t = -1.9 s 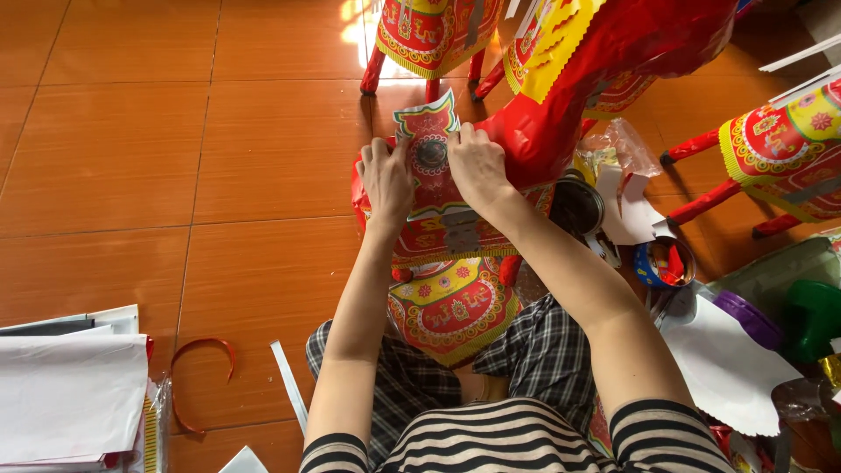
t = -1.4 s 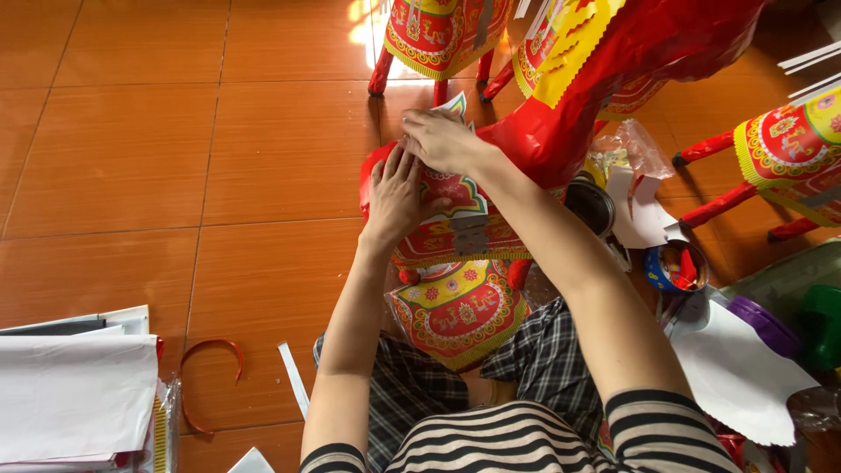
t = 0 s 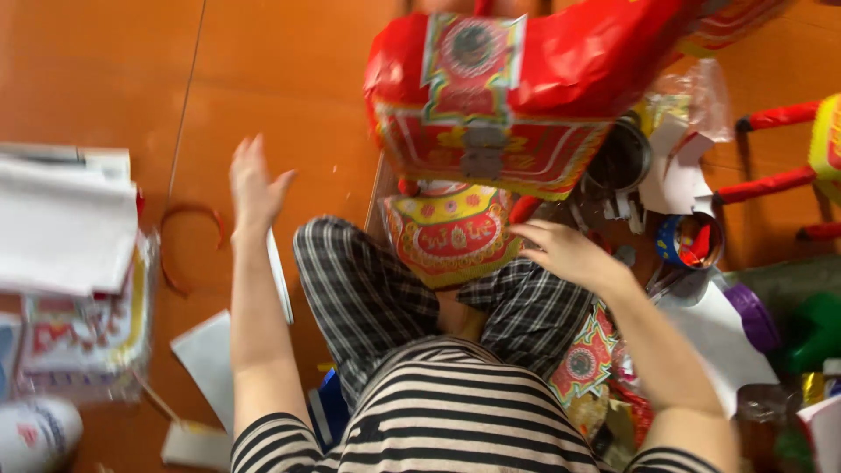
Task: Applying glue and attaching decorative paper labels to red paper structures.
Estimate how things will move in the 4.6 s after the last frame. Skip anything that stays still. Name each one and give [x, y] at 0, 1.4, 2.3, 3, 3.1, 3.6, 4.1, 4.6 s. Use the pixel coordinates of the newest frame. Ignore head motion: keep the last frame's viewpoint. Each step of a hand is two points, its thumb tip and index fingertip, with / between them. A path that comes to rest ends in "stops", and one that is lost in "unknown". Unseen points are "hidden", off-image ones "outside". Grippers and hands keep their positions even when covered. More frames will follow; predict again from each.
white paper strips: [280, 279] [189, 198] [341, 139] [803, 94] outside outside outside outside
left hand: [300, 174]/[263, 135] [264, 174]/[263, 169] [389, 124]/[402, 100] [670, 3]/outside outside outside outside outside
right hand: [527, 250]/[516, 226] [543, 219]/[552, 229] [470, 170]/[468, 155] outside outside outside outside unknown

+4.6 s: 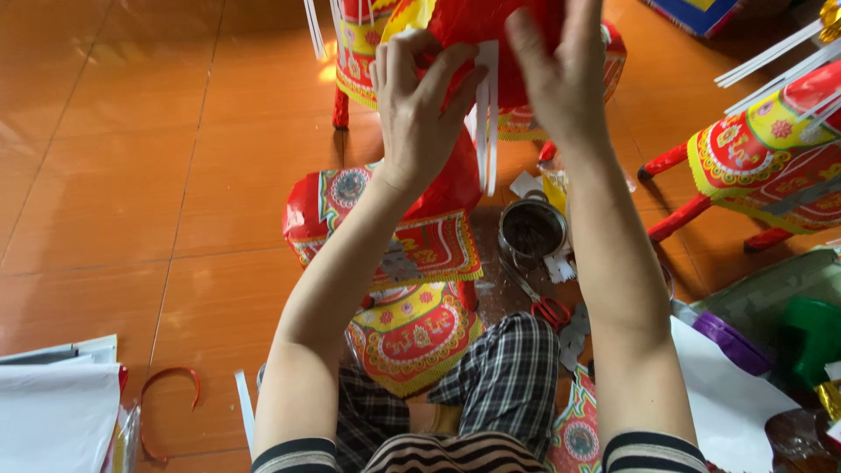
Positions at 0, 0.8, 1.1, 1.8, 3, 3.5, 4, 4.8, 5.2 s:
white scalloped paper sheet: [729, 394] [729, 394] [729, 394] [729, 394] [729, 394] [707, 440] outside [682, 441] [683, 425]
left hand: [479, 75]/[468, 50] [401, 406]/[399, 402] [458, 426]/[475, 410] [468, 441]/[495, 422] [464, 441]/[490, 422] [463, 438]/[487, 420] [459, 438]/[485, 421] [466, 424]/[492, 406] [469, 421]/[495, 403]
right hand: [514, 19]/outside [581, 395]/[579, 400] [562, 417]/[564, 422] [584, 442]/[580, 438] [604, 444]/[594, 438] outside outside [637, 458]/[630, 460] outside

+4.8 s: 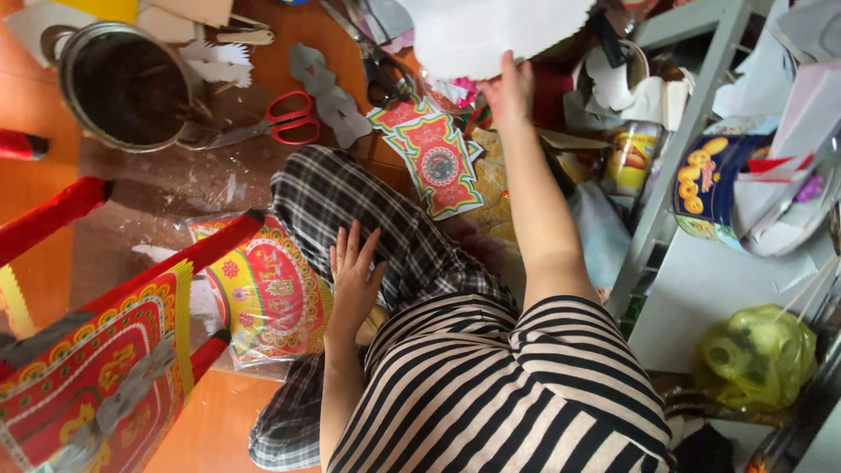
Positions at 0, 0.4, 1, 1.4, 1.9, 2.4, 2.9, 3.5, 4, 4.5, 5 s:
white scalloped paper sheet: [499, 29] [487, 17] [487, 17] [487, 17] [487, 17] [487, 17] [487, 17] [487, 17] [487, 17] [487, 17] [494, 32]
left hand: [384, 265]/[377, 232] [383, 261]/[376, 227] [375, 199]/[365, 186] [353, 186]/[354, 187] [348, 181]/[350, 182] [347, 181]/[349, 182] [345, 179]/[347, 179] [346, 178]/[352, 184] [335, 178]/[343, 183] stops
right hand: [509, 53]/[510, 54] [547, 73]/[544, 65] [379, 100]/[376, 96] outside outside outside outside outside [493, 74]/[491, 75] [469, 116]/[472, 122] [484, 75]/[486, 89]

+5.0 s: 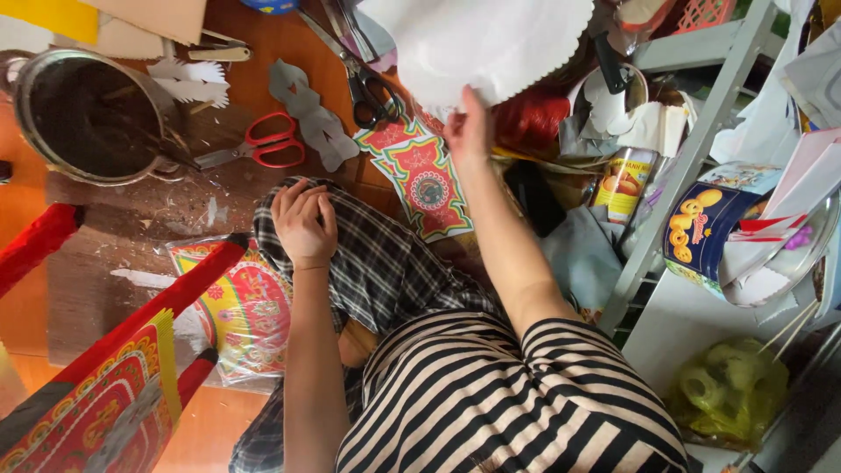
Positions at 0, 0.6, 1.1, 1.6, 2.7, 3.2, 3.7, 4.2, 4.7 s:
white scalloped paper sheet: [489, 42] [646, 42] [570, 43] [570, 43] [395, 18] [396, 31] stops
left hand: [323, 194]/[330, 198] [324, 194]/[329, 194] [321, 195]/[327, 196] [319, 187]/[325, 189] [313, 180]/[318, 182] [312, 186]/[321, 185] [310, 189]/[318, 188] [304, 189]/[314, 188] [300, 192]/[310, 191]
right hand: [474, 82]/[474, 96] [602, 71]/[593, 65] [477, 73]/[469, 54] [441, 96]/[443, 69] [371, 65]/[366, 52] [517, 81]/[510, 64] [514, 81]/[509, 70] [486, 29]/outside [543, 80]/[584, 55]

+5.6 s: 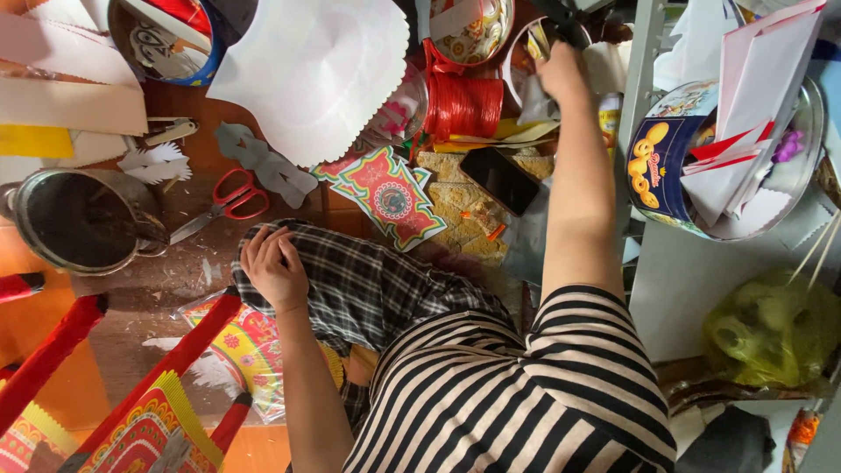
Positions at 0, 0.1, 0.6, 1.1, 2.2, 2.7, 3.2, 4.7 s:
stack of small yellow and white paper cutouts: [540, 43] [542, 42] [549, 61] [562, 55] [573, 60] [554, 54] [540, 85] [531, 86]
left hand: [282, 237]/[292, 235] [282, 239]/[292, 236] [284, 240]/[294, 238] [287, 240]/[297, 237] [284, 239]/[296, 236] [284, 241]/[295, 238] [290, 238]/[302, 238] [301, 234]/[300, 227]
right hand: [540, 65]/[552, 50] [541, 63]/[550, 61] [547, 76]/[554, 78] [565, 70]/[568, 71] [547, 87]/[561, 47] [545, 64]/[548, 62] [524, 102]/[528, 114] [369, 135]/[370, 146]

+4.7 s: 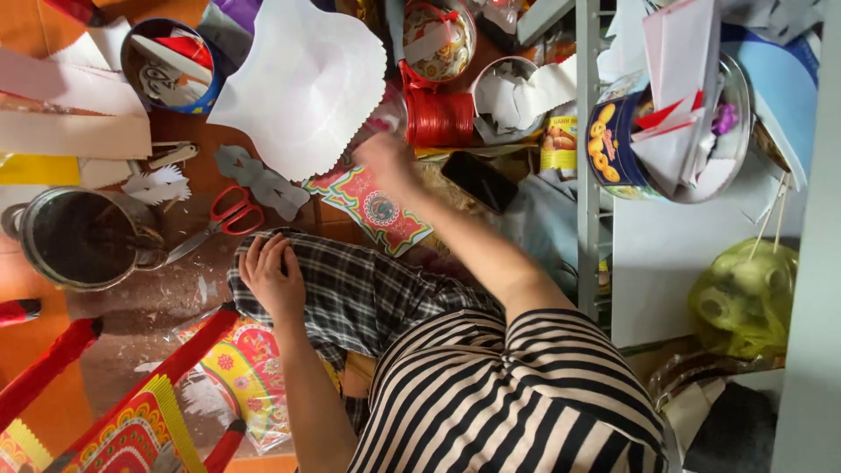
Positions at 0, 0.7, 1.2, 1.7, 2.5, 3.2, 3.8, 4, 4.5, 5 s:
red paper horse: [138, 436] [138, 436] [95, 438] [98, 429] outside outside [52, 341] [71, 332] [87, 342] [61, 380]
white scalloped paper sheet: [305, 89] [305, 89] [305, 89] [305, 89] [305, 89] [305, 89] [305, 89] [305, 89] [305, 89] [361, 40]
left hand: [289, 248]/[289, 240] [366, 313]/[338, 302] [387, 293]/[372, 288] [385, 306]/[379, 303] [277, 324]/[266, 343] [225, 383]/[206, 398] [232, 358]/[196, 374] [237, 356]/[203, 370] [253, 368]/[230, 377] [328, 357]/[321, 355]
right hand: [361, 153]/[361, 163] [286, 241]/[270, 238] [272, 243]/[240, 227] [267, 281]/[270, 262] [249, 342]/[230, 333] [202, 293]/[191, 283] [198, 295]/[173, 268] [207, 292]/[181, 271] [242, 262]/[209, 245] [387, 112]/[383, 106]

